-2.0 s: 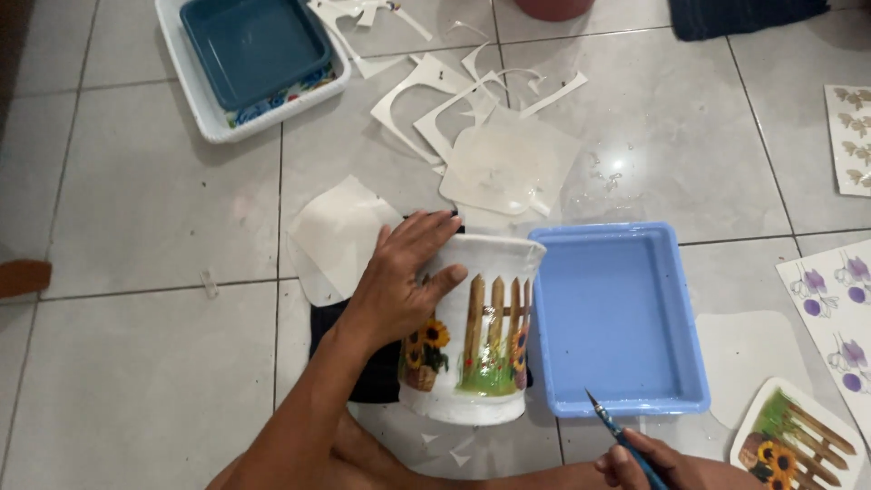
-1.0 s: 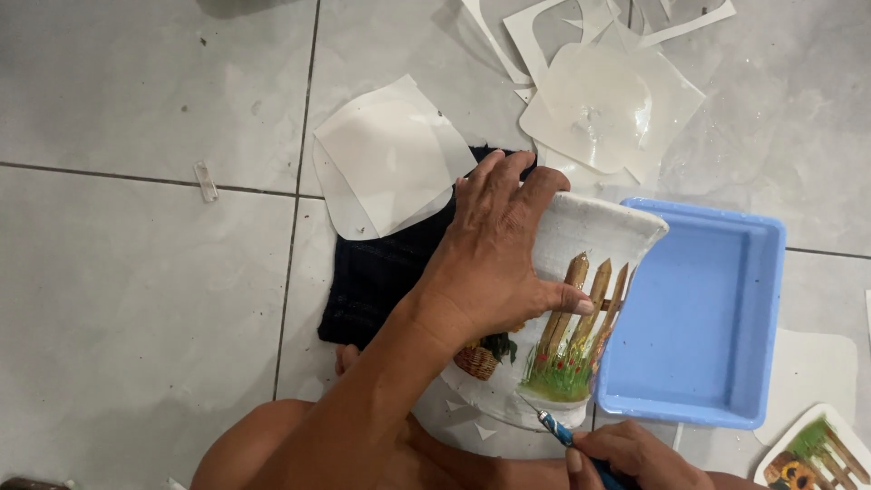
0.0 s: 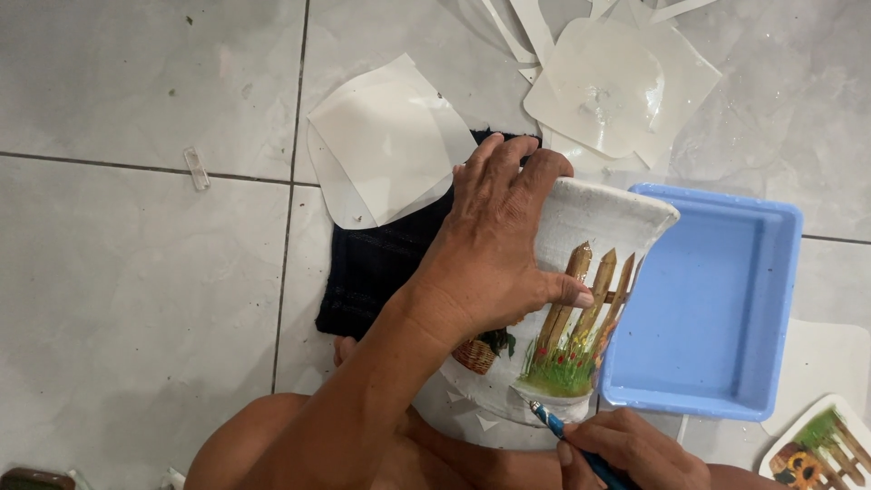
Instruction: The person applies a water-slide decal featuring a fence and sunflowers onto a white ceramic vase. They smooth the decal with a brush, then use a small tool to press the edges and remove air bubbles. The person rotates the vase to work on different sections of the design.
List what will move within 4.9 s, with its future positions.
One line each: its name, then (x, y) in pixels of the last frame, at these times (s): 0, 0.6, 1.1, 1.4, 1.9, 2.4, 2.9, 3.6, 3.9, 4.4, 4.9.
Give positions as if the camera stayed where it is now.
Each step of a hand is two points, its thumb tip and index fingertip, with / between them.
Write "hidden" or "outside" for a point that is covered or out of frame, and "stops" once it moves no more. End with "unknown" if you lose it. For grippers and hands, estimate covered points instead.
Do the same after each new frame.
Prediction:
white ceramic vase with fence and sunflower decal: (551, 299) (550, 299) (550, 299) (550, 298) (548, 296) (548, 295) (544, 291) (540, 290) stops
blue-handled craft knife: (585, 452) (590, 447) (598, 447) (601, 447) (608, 447) (614, 443) (619, 442) (623, 439) (625, 439) (629, 439) (636, 439)
left hand: (590, 306)/(564, 184) (585, 306)/(561, 186) (584, 306)/(561, 186) (582, 307)/(560, 189) (581, 304)/(557, 186) (577, 303)/(556, 188) (572, 299)/(550, 189) (559, 300)/(541, 185) (555, 299)/(539, 183) (551, 297)/(532, 185) (545, 295)/(526, 180)
right hand: (565, 430)/(560, 429) (568, 426)/(560, 431) (577, 425)/(563, 430) (579, 429)/(567, 427) (582, 427)/(574, 426) (588, 424)/(581, 425) (590, 425)/(581, 424) (591, 425)/(584, 418) (591, 424)/(588, 418) stops

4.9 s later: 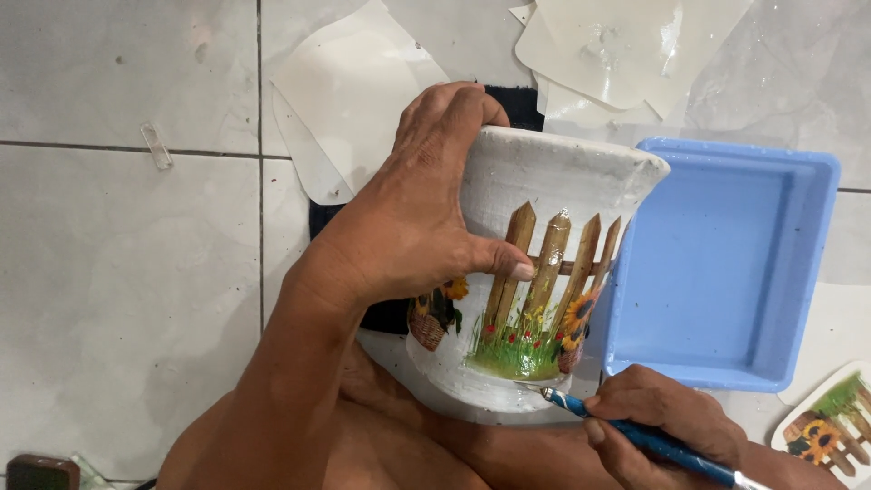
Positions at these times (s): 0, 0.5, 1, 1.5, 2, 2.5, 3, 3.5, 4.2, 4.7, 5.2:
white ceramic vase with fence and sunflower decal: (519, 268) (514, 266) (513, 263) (509, 263) (506, 262) (504, 261) (502, 260) (497, 259) (464, 272) (477, 267) (486, 265)
blue-handled craft knife: (636, 434) (641, 430) (645, 427) (645, 423) (646, 419) (644, 414) (643, 411) (640, 408) (595, 397) (602, 408) (608, 407)
left hand: (531, 277)/(504, 141) (517, 276)/(493, 146) (502, 271)/(479, 144) (496, 268)/(469, 144) (482, 263)/(463, 135) (475, 264)/(460, 131) (466, 261)/(449, 137) (457, 258)/(442, 140) (447, 226)/(419, 35) (491, 121)/(491, 117) (486, 125)/(491, 125)
right hand: (590, 423)/(589, 407) (590, 417)/(590, 407) (588, 412)/(591, 407) (590, 410)/(592, 404) (590, 403)/(592, 401) (592, 404)/(591, 397) (595, 399)/(592, 396) (590, 397)/(591, 392) (552, 387)/(556, 385) (552, 397)/(556, 396) (557, 395)/(554, 391)

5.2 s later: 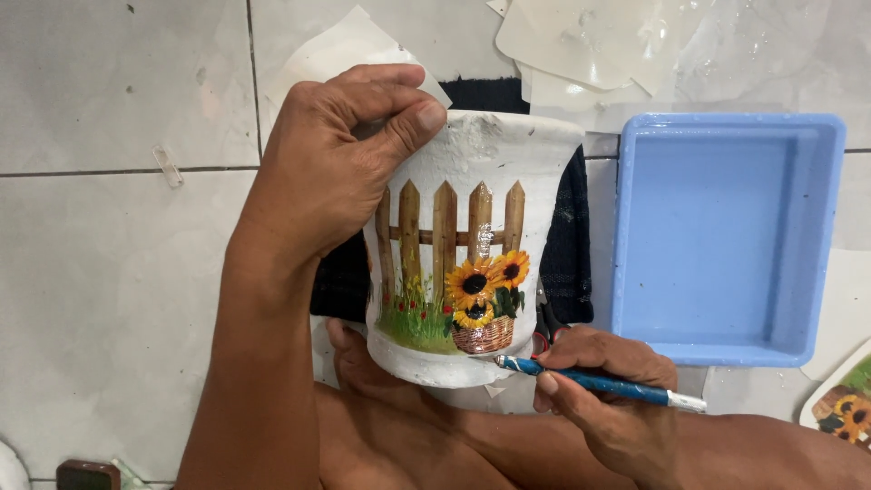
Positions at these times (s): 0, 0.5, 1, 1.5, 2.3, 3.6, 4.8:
blue-handled craft knife: (591, 381) (591, 378) (592, 376) (597, 372) (602, 365) (609, 354) (617, 348)
right hand: (540, 373)/(539, 369) (538, 371)/(543, 373) (542, 371)/(543, 368) (547, 367)/(548, 368) (555, 362)/(559, 363) (564, 357)/(571, 354) (572, 350)/(580, 349)

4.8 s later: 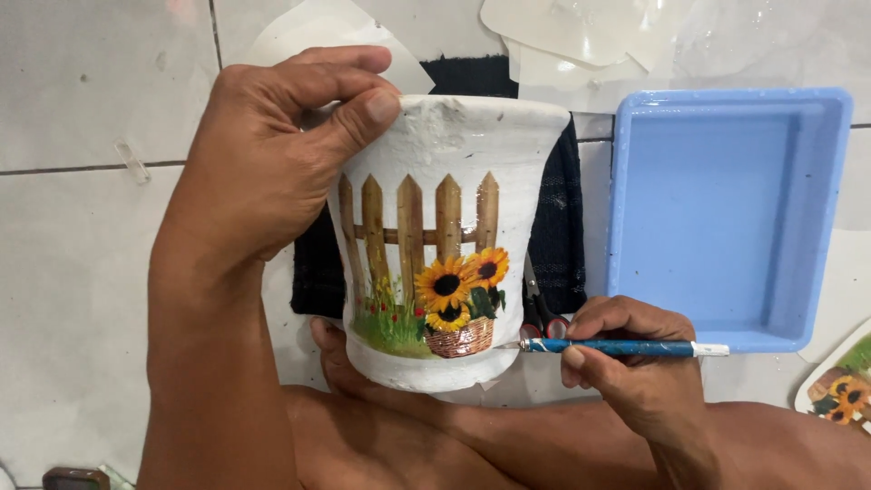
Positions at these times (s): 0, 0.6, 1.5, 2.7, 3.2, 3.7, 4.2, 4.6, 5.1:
white ceramic vase with fence and sunflower decal: (435, 242) (438, 240) (432, 223) (429, 216) (428, 227) stops
blue-handled craft knife: (612, 347) (619, 346) (634, 415) (569, 391) (537, 436) (661, 450) (645, 449) (636, 448) outside
left hand: (396, 100)/(405, 87) (396, 96)/(408, 87) (389, 411)/(282, 341) (420, 403)/(307, 346) (401, 441)/(328, 392) (482, 437)/(432, 466) (399, 461)/(394, 468) outside (366, 459)/(362, 439)
right hand: (564, 350)/(573, 348) (572, 345)/(579, 347) (596, 403)/(594, 387) (538, 392)/(531, 371) (499, 434)/(492, 408) (628, 438)/(623, 416) (611, 437)/(606, 416) (605, 438)/(598, 418) (569, 472)/(570, 444)

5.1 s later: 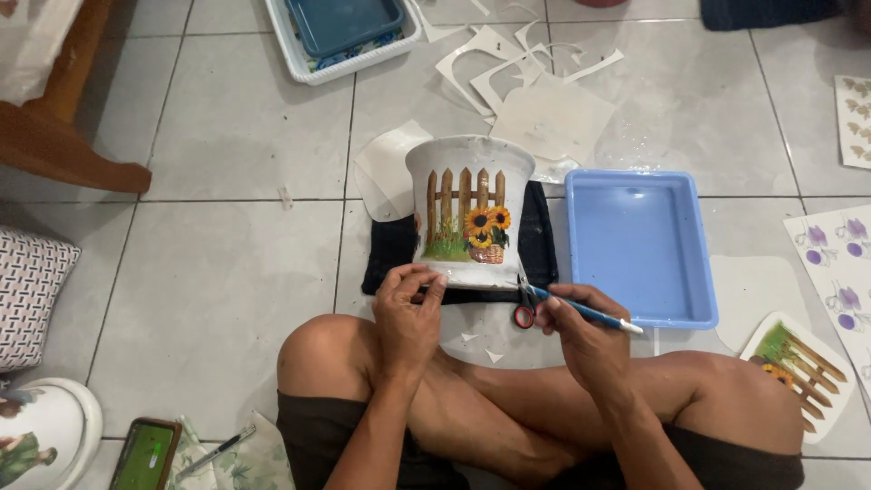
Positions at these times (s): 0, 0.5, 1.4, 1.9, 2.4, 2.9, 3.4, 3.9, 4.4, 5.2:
blue-handled craft knife: (576, 308) (531, 284) (525, 284) (529, 293) (609, 318) (604, 322) (599, 317) (552, 350) (578, 356) (659, 334)
left hand: (443, 276)/(439, 274) (452, 276)/(453, 268) (451, 275)/(448, 268) (463, 270)/(443, 265) (455, 271)/(452, 274) (401, 280)/(402, 288) (354, 277)/(357, 283) (492, 326)/(494, 315) (524, 349)/(523, 339) (499, 337)/(493, 350)
right hand: (551, 299)/(550, 287) (508, 281)/(508, 271) (501, 279)/(501, 273) (507, 289)/(508, 281) (587, 309)/(585, 300) (583, 310)/(580, 302) (579, 308)/(575, 298) (514, 339)/(517, 319) (522, 346)/(545, 318) (637, 315)/(624, 302)

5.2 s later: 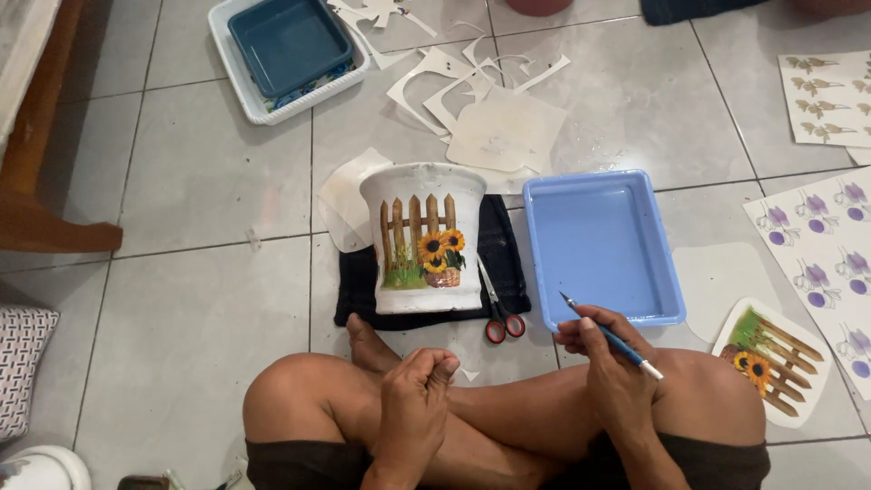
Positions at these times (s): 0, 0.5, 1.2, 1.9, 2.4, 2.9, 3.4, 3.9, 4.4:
blue-handled craft knife: (611, 336) (612, 323) (593, 337) (611, 315) (524, 302) (455, 304) (445, 299) (441, 295) (438, 293)
left hand: (453, 356)/(452, 370) (472, 298)/(475, 291) (512, 92)/(504, 106) (461, 140)/(447, 167) (397, 152)/(397, 153) (405, 157)/(407, 148) (394, 143)/(398, 155) (398, 148)/(399, 153) (400, 149)/(399, 153)
right hand: (588, 320)/(576, 307) (591, 304)/(578, 297) (573, 315)/(562, 310) (609, 297)/(591, 284) (504, 288)/(508, 268) (446, 295)/(448, 283) (438, 290)/(441, 286) (434, 287)/(437, 285) (430, 284)/(433, 281)

